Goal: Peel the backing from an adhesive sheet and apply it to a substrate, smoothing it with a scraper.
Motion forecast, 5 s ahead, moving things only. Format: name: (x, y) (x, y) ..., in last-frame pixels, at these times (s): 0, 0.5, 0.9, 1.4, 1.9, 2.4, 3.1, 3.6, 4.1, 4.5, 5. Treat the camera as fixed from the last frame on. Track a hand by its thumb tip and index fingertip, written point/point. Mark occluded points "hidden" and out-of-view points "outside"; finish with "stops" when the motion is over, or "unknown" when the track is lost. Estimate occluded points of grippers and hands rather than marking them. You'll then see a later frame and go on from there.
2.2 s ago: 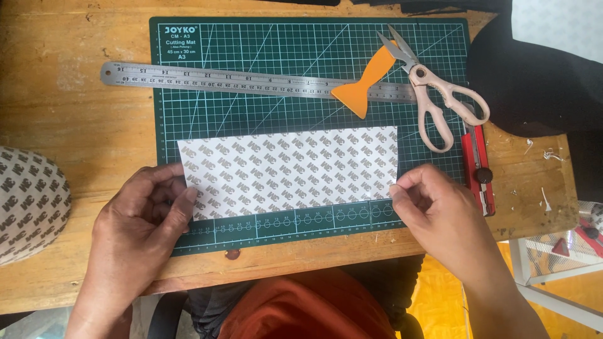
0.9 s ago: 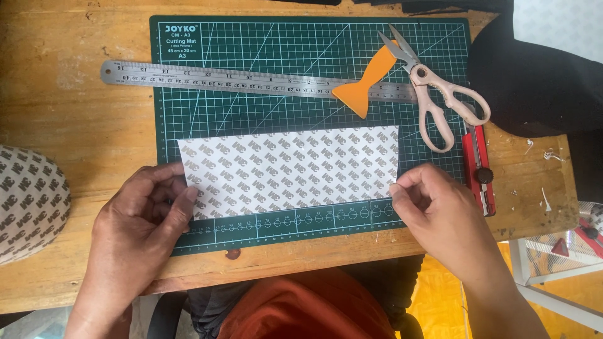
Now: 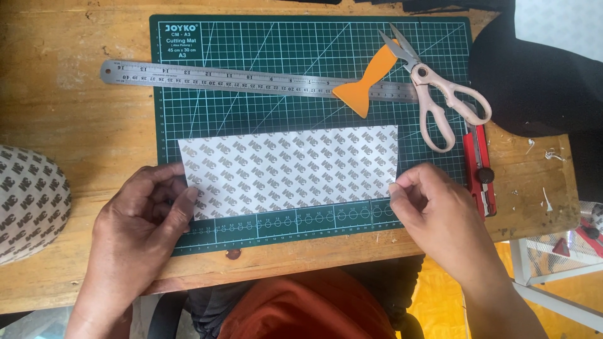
left hand: (194, 198)/(188, 169) (193, 197)/(189, 170) (194, 197)/(189, 169) (193, 196)/(188, 169) (194, 197)/(188, 170) (195, 196)/(190, 171) (193, 196)/(189, 175) (193, 199)/(189, 173) (201, 204)/(188, 175) stops

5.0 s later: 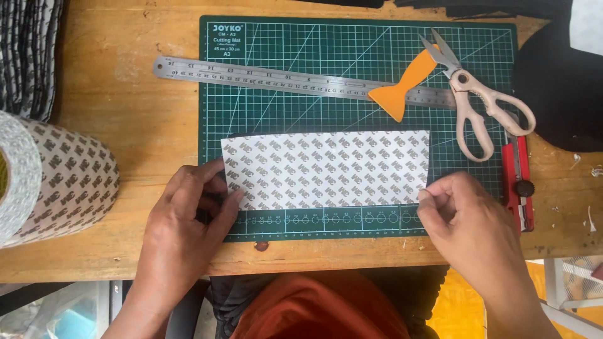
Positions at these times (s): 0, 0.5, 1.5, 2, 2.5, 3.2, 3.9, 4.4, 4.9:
orange plastic scraper: (400, 89) (400, 89) (400, 89) (400, 89) (394, 86) (392, 39) (386, 194) (411, 189) (392, 189)
right hand: (423, 202)/(436, 199) (421, 203)/(439, 198) (425, 205)/(427, 178) (449, 117)/(430, 70) (413, 76)/(409, 69) (412, 55)/(408, 29) (390, 234)/(391, 203) (435, 222)/(418, 189) (423, 215)/(396, 199)

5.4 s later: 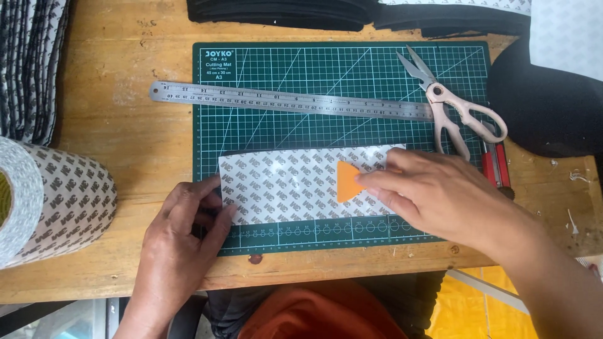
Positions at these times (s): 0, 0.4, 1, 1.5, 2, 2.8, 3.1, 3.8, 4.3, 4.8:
orange plastic scraper: (356, 181) (412, 159) (414, 158) (424, 173) (444, 188) (360, 197) (353, 181) (343, 150) (324, 183) (309, 153)
right hand: (386, 192)/(365, 186) (436, 176)/(418, 162) (442, 172)/(422, 160) (450, 191)/(432, 179) (469, 208)/(448, 194) (374, 234)/(365, 198) (369, 216)/(355, 182) (358, 182)/(348, 146) (338, 213)/(326, 177) (323, 181)/(318, 146)

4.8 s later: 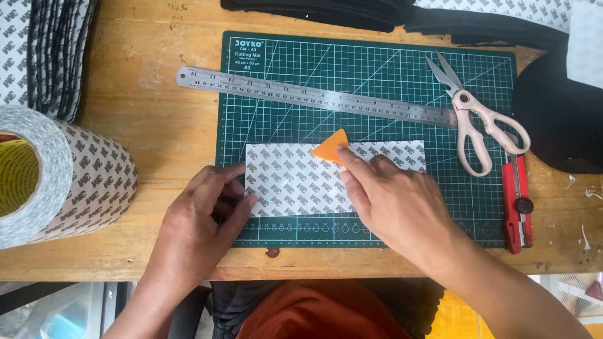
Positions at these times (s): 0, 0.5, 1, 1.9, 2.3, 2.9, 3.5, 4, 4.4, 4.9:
orange plastic scraper: (335, 151) (375, 152) (359, 193) (406, 179) (331, 179) (322, 167) (311, 160) (303, 156) (296, 141) (282, 166)
right hand: (348, 179)/(343, 144) (382, 177)/(380, 145) (392, 215)/(356, 188) (433, 209)/(407, 178) (355, 216)/(335, 178) (349, 207)/(326, 161) (337, 194)/(313, 155) (322, 189)/(304, 150) (308, 171)/(301, 133) (296, 195)/(285, 154)

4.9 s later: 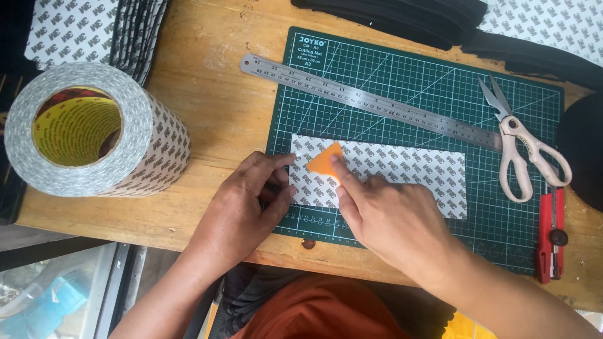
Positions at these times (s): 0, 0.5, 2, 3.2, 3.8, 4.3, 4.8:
white patterned adhesive sheet: (378, 177) (377, 175) (379, 177) (379, 177) (379, 177) (378, 181) (382, 199)
orange plastic scraper: (330, 163) (321, 154) (368, 197) (322, 139) (382, 170) (445, 191) (454, 218)
left hand: (289, 191)/(295, 160) (287, 190)/(294, 159) (278, 206)/(295, 180) (275, 207)/(292, 182) (327, 194)/(343, 158) (351, 196)/(348, 158) (319, 177)/(368, 161)
right hand: (340, 193)/(333, 151) (334, 181)/(325, 143) (405, 226)/(374, 194) (341, 165)/(331, 132) (407, 200)/(387, 162) (474, 221)/(450, 188) (480, 261)/(466, 212)

